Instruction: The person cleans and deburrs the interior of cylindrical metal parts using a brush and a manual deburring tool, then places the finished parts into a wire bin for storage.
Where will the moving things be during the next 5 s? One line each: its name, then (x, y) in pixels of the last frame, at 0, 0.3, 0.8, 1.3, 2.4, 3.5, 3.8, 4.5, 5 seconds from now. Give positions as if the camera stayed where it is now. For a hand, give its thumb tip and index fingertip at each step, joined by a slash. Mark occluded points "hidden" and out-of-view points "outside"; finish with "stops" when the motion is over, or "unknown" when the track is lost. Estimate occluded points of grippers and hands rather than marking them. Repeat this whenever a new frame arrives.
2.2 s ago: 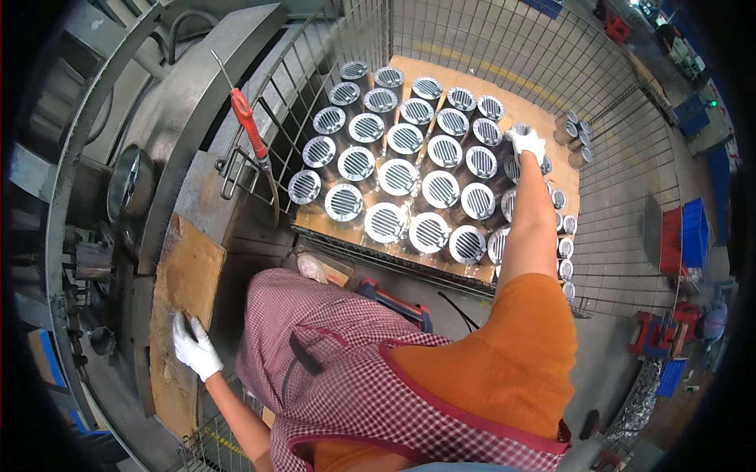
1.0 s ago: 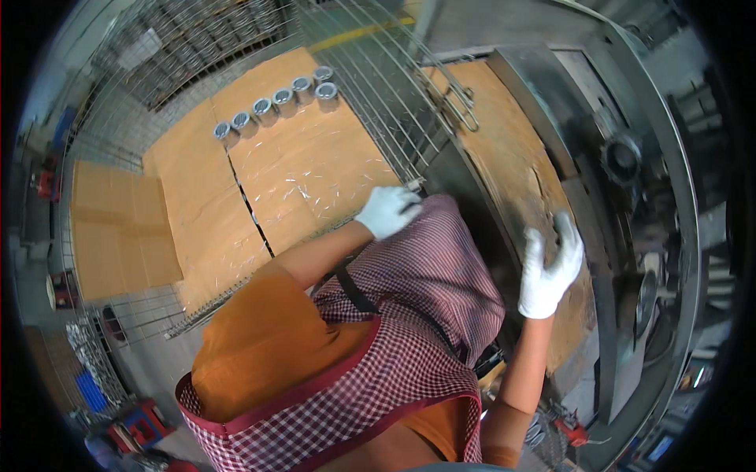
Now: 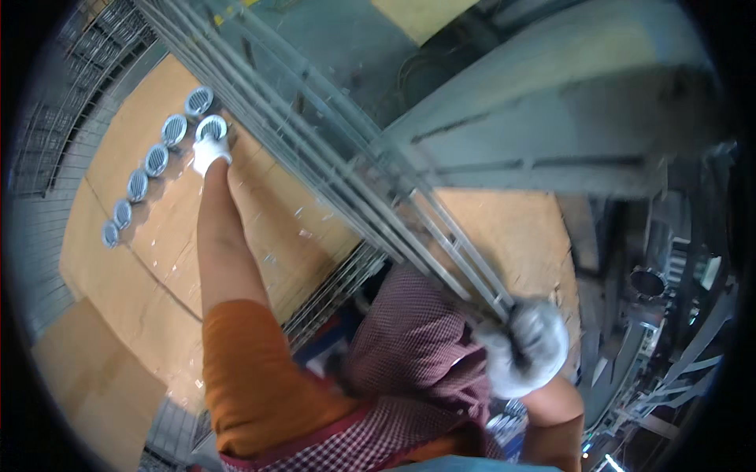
finned cylindrical metal housing: (213, 131) (232, 153) (245, 182) (241, 184) (568, 221) (557, 223) stops
left hand: (220, 134)/(206, 137) (232, 172)/(225, 164) (245, 200)/(235, 190) (256, 185)/(231, 166) (596, 209)/(583, 166) (569, 246)/(575, 213) (547, 245)/(549, 203) (535, 229)/(543, 187) (538, 230)/(549, 189)
right hand: (468, 335)/(494, 316) (465, 318)/(494, 288) (487, 283)/(520, 260) (469, 314)/(499, 283) (541, 372)/(567, 359) (578, 383)/(575, 380) (571, 386)/(570, 383) (574, 391)/(569, 389) (575, 391)/(569, 389)

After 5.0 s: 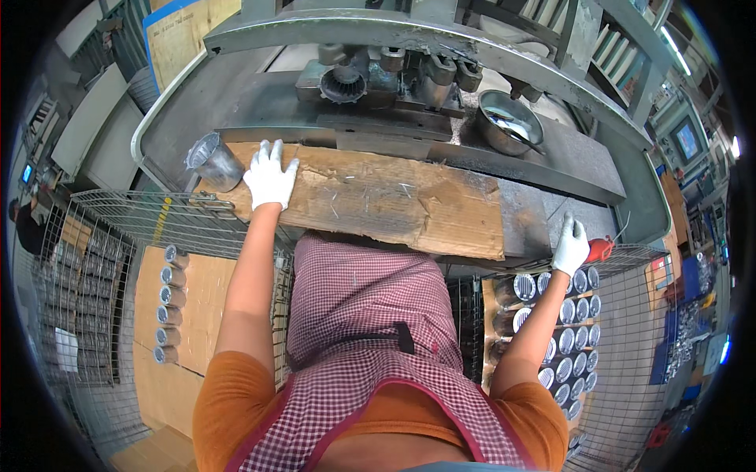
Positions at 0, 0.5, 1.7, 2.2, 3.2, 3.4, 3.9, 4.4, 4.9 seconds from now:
finned cylindrical metal housing: (215, 163) (215, 163) (215, 163) (215, 163) (215, 163) (215, 163) (226, 159) (301, 67) (300, 83)
finned cylindrical metal housing: (343, 81) (343, 81) (343, 81) (343, 81) (400, 68) (399, 74) stops
finned cylindrical metal housing: (433, 85) (433, 85) (433, 85) (429, 130) (381, 179) stops
left hand: (295, 161)/(277, 142) (298, 164)/(281, 148) (297, 167)/(286, 159) (311, 137)/(307, 132) (402, 77)/(392, 61) (314, 80)/(305, 80) (223, 132)/(219, 140) (306, 69)/(302, 68) (324, 98)/(309, 93)
right hand: (569, 215)/(569, 221) (569, 216)/(569, 221) (474, 104)/(474, 92) (423, 101)/(439, 102) (393, 106)/(413, 108) (385, 104)/(401, 105) (436, 123)/(449, 127) (562, 219)/(566, 222) (564, 220)/(568, 226)

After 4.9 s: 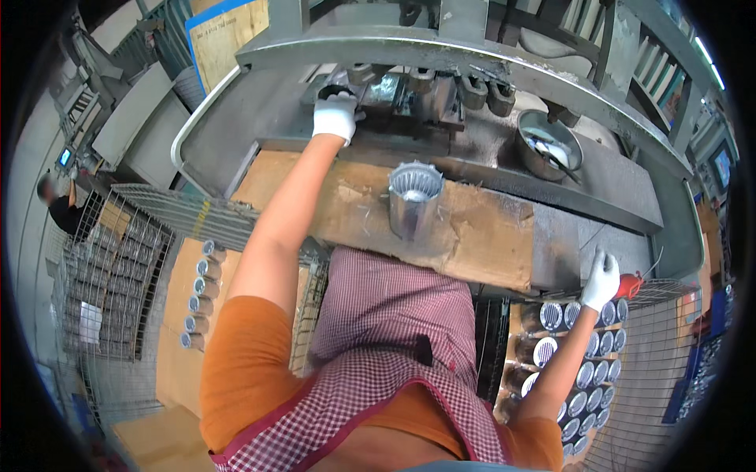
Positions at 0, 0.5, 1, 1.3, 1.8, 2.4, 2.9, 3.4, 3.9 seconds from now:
finned cylindrical metal housing: (413, 201) (432, 190) (469, 221) (467, 223) (451, 214) (447, 208) (446, 202) (447, 213) (400, 192)
red air blow gun: (627, 287) (631, 286) (505, 278) (486, 271) (478, 254) (477, 242) (490, 236) (506, 245) (657, 264)
left hand: (363, 114)/(349, 108) (449, 209)/(425, 166) (472, 240)/(479, 224) (464, 245)/(475, 218) (452, 233)/(454, 208) (452, 227)/(449, 201) (450, 222)/(447, 197) (453, 231)/(452, 208) (400, 190)/(385, 163)
right hand: (597, 251)/(600, 257) (625, 272)/(636, 270) (481, 285)/(491, 276) (469, 280)/(470, 269) (465, 269)/(470, 267) (462, 256)/(471, 258) (469, 254)/(487, 253) (482, 266)/(495, 262) (640, 252)/(640, 261)

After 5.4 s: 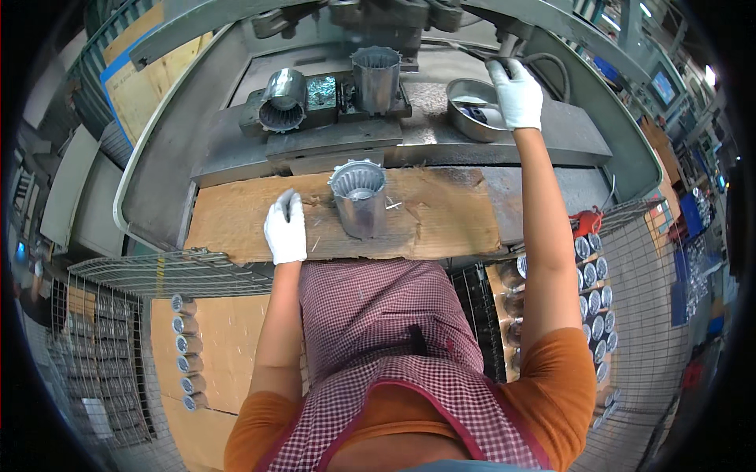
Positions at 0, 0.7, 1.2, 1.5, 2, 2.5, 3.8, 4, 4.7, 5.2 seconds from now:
finned cylindrical metal housing: (359, 198) (412, 230) (477, 256) (565, 282) (626, 376) (616, 364) stops
left hand: (297, 198)/(292, 192) (420, 274)/(394, 251) (481, 307)/(472, 270) (438, 273)/(435, 235) (405, 232)/(399, 203) (359, 220)/(346, 193) (354, 194)/(338, 181) (367, 201)/(351, 190) (393, 202)/(378, 207) (395, 199)/(380, 181)
right hand: (491, 62)/(497, 65) (504, 218)/(517, 198) (549, 261)/(479, 227) (591, 303)/(572, 284) (631, 378)/(626, 385) (615, 355)/(626, 364) (604, 271)/(610, 271) (570, 251)/(576, 250) (545, 182)/(553, 171) (564, 181)/(569, 180)

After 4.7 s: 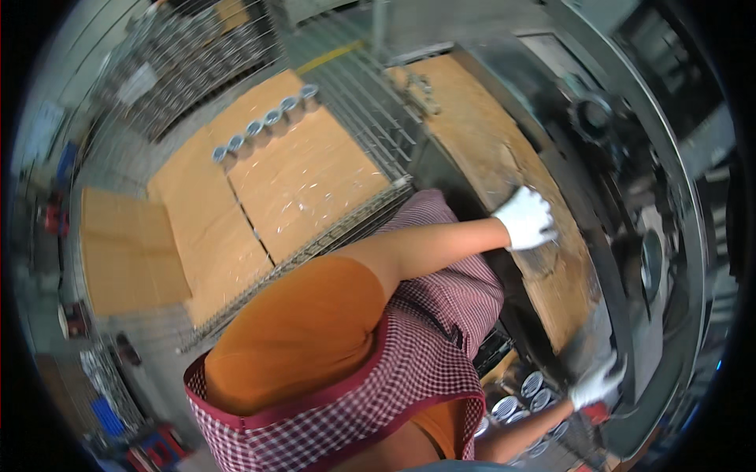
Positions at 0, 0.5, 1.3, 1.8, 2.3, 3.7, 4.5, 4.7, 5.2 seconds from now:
left hand: (553, 237)/(538, 225) (554, 236)/(560, 214) (550, 237)/(546, 218) (543, 212)/(556, 186) (539, 211)/(540, 187) (542, 231)/(542, 211) (414, 77)/(393, 81) stops
right hand: (615, 354)/(623, 355) (616, 370)/(616, 374) (596, 377)/(599, 381) (610, 363)/(599, 366) (608, 357)/(599, 359) (605, 373)/(604, 372) (579, 376)/(574, 384) (575, 374)/(572, 378) (572, 369)/(570, 377)

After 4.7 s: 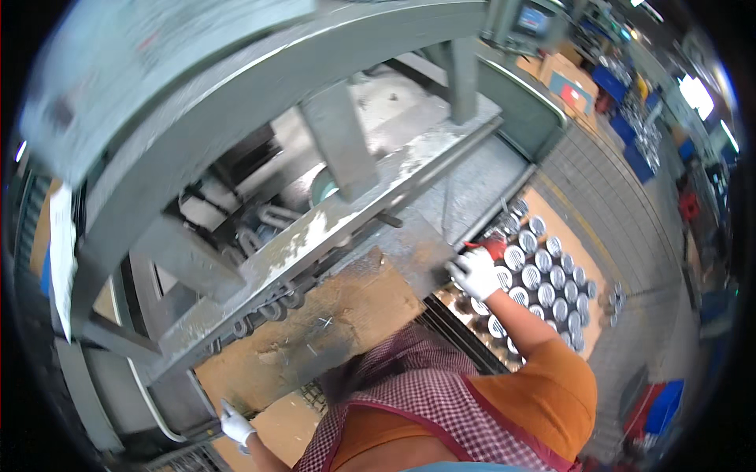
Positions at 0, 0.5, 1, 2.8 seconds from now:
left hand: (222, 402)/(224, 408) (221, 399)/(224, 410) (214, 406)/(207, 406) (274, 384)/(257, 379)
right hand: (452, 269)/(456, 268) (446, 272)/(454, 272) (443, 267)/(451, 268) (531, 440)/(539, 433)

